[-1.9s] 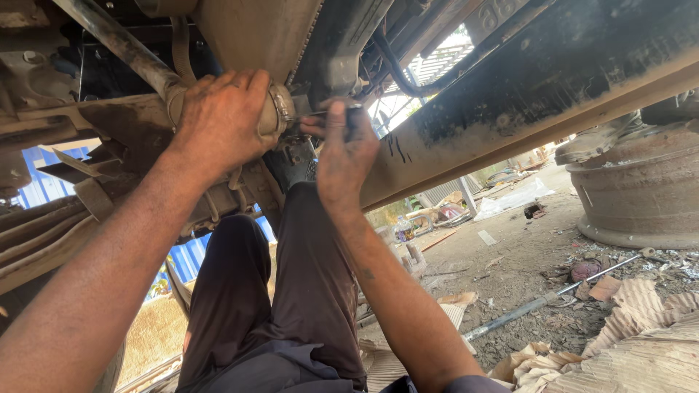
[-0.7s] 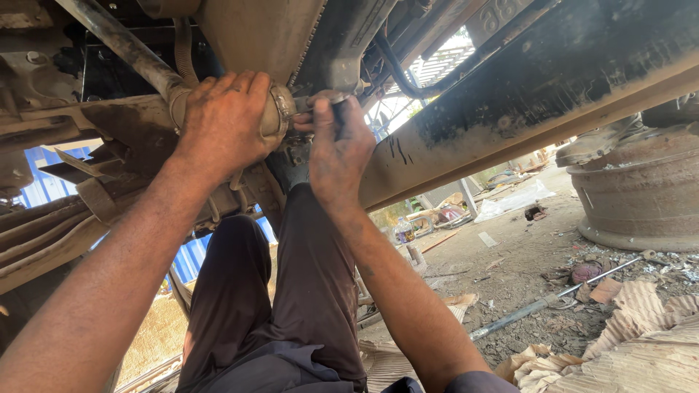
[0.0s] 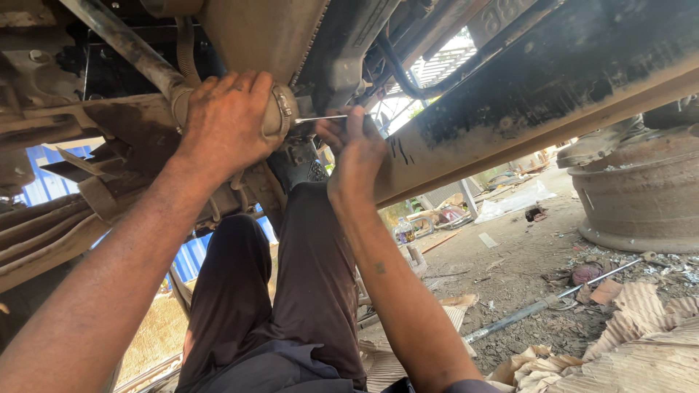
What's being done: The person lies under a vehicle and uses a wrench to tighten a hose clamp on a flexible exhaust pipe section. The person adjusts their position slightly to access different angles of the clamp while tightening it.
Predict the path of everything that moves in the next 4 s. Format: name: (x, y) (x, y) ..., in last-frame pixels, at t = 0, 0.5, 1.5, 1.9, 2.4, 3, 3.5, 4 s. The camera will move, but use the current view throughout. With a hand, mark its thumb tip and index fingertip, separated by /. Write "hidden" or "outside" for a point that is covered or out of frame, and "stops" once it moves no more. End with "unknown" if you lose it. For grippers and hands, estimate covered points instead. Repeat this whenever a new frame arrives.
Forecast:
black-handled screwdriver: (333, 117) (316, 116) (335, 109) (334, 108) (310, 112) (334, 116) (330, 112) (333, 120)
left hand: (282, 136)/(263, 83) (276, 138)/(263, 86) (271, 146)/(268, 82) (283, 148)/(265, 85) (275, 140)/(266, 88) (276, 140)/(266, 86) (280, 142)/(260, 89) (277, 131)/(263, 80)
right hand: (360, 110)/(343, 111) (298, 111)/(301, 110) (324, 100)/(315, 103) (321, 98)/(312, 102) (293, 103)/(300, 109) (347, 107)/(331, 112) (315, 103)/(308, 108) (361, 109)/(338, 115)

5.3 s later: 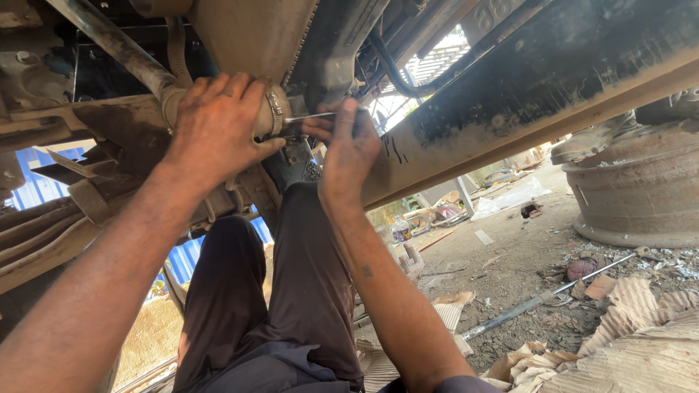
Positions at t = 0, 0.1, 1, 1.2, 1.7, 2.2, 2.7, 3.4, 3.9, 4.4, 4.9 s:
black-handled screwdriver: (325, 115) (320, 109) (322, 110) (321, 109) (320, 98) hidden hidden (288, 113) hidden hidden hidden
left hand: (281, 147)/(261, 80) (283, 150)/(259, 83) (280, 138)/(255, 86) (281, 142)/(258, 85) (278, 140)/(255, 84) (272, 140)/(256, 89) (274, 140)/(256, 90) (271, 140)/(260, 81) (269, 141)/(259, 83) (272, 139)/(260, 84) (261, 128)/(258, 86)
right hand: (352, 102)/(332, 109) (334, 96)/(320, 101) (349, 97)/(333, 102) (337, 96)/(323, 101) (306, 86)/(300, 91) (292, 124)/(297, 113) (298, 124)/(291, 116) (291, 118)/(291, 108) (297, 123)/(291, 112) (293, 119)/(292, 111) (280, 118)/(288, 105)

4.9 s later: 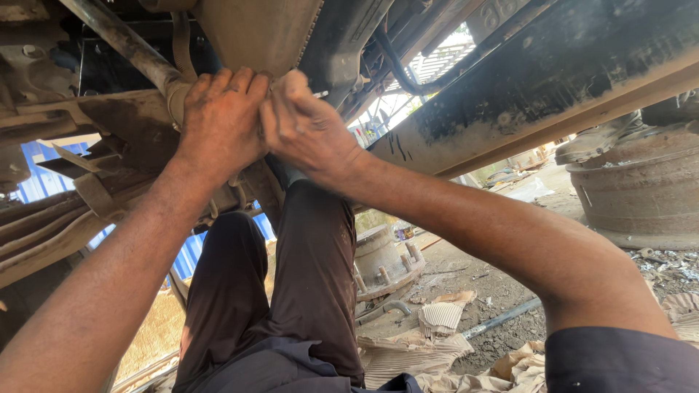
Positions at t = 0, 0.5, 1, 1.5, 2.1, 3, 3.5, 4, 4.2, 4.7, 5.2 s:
black-handled screwdriver: hidden (302, 106) (292, 109) (299, 107) (307, 104) hidden hidden hidden hidden (302, 102) (328, 94)
left hand: (264, 122)/(262, 79) (280, 125)/(261, 81) (272, 134)/(255, 85) (271, 134)/(254, 84) (273, 132)/(255, 84) (280, 138)/(257, 82) (275, 135)/(258, 81) (276, 127)/(256, 89) (281, 129)/(252, 89) (287, 125)/(261, 84) (288, 117)/(265, 75)
right hand: (286, 112)/(294, 99) (293, 105)/(302, 97) (292, 118)/(300, 112) (294, 111)/(295, 105) (291, 107)/(302, 103) (287, 116)/(286, 108) (290, 114)/(293, 104) (286, 118)/(287, 110) (288, 113)/(286, 108) (294, 102)/(301, 101) (317, 96)/(338, 86)

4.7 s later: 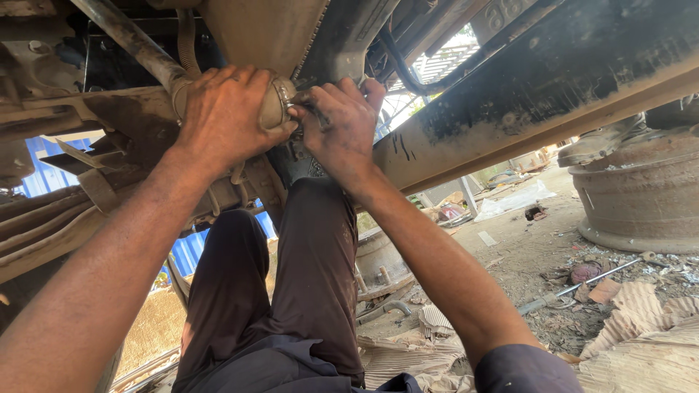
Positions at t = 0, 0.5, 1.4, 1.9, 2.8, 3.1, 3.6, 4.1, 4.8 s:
black-handled screwdriver: (305, 105) (330, 98) (325, 104) (326, 99) (326, 92) (322, 100) (324, 108) (304, 106) (312, 97)
left hand: (289, 127)/(264, 87) (291, 120)/(268, 78) (291, 120)/(267, 81) (275, 131)/(262, 77) (270, 127)/(257, 85) (271, 131)/(259, 80) (273, 131)/(258, 84) (275, 129)/(260, 81) (269, 128)/(260, 84)
right hand: (297, 105)/(304, 104) (319, 99)/(340, 89) (360, 90)/(332, 97) (340, 82)/(318, 91) (321, 80)/(300, 93) (356, 83)/(331, 94) (349, 88)/(327, 100) (283, 97)/(283, 104) (278, 128)/(286, 112)

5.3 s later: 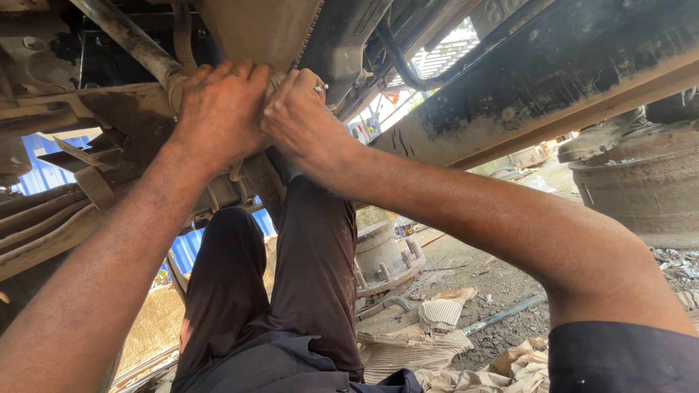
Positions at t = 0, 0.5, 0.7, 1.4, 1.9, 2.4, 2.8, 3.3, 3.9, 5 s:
black-handled screwdriver: (320, 88) (322, 88) (322, 88) (308, 98) (298, 105) (299, 103) hidden hidden hidden hidden
left hand: (269, 121)/(258, 81) (257, 113)/(258, 87) (262, 116)/(258, 84) (270, 127)/(259, 78) (273, 126)/(261, 81) (275, 127)/(259, 84) (273, 126)/(264, 72) (268, 125)/(264, 78) (268, 109)/(260, 87) (272, 120)/(258, 87)
right hand: (299, 119)/(314, 115) (296, 109)/(309, 94) (294, 110)/(310, 92) (299, 108)/(297, 99) (300, 104)/(303, 96) (296, 102)/(299, 99) (312, 124)/(302, 103) (295, 110)/(293, 99) (283, 112)/(290, 99) (300, 104)/(311, 103)

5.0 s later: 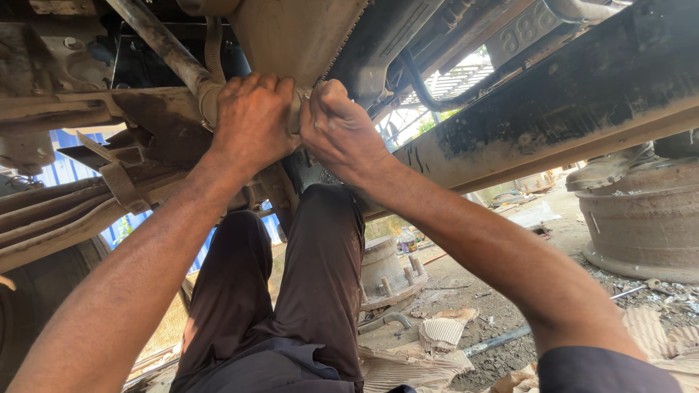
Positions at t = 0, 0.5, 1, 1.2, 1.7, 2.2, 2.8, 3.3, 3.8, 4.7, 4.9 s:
left hand: (294, 129)/(283, 97) (300, 134)/(283, 96) (303, 138)/(288, 92) (302, 135)/(289, 90) (287, 129)/(288, 88) (295, 123)/(284, 99) (305, 133)/(290, 90) (304, 132)/(287, 90) (303, 135)/(288, 90) (311, 139)/(289, 94) (311, 137)/(290, 90)
right hand: (324, 116)/(334, 115) (319, 113)/(328, 106) (335, 133)/(326, 115) (329, 122)/(321, 108) (316, 122)/(328, 115) (317, 118)/(332, 121) (325, 124)/(322, 111) (316, 110)/(324, 107) (328, 122)/(319, 111) (325, 132)/(322, 116) (318, 114)/(325, 115)

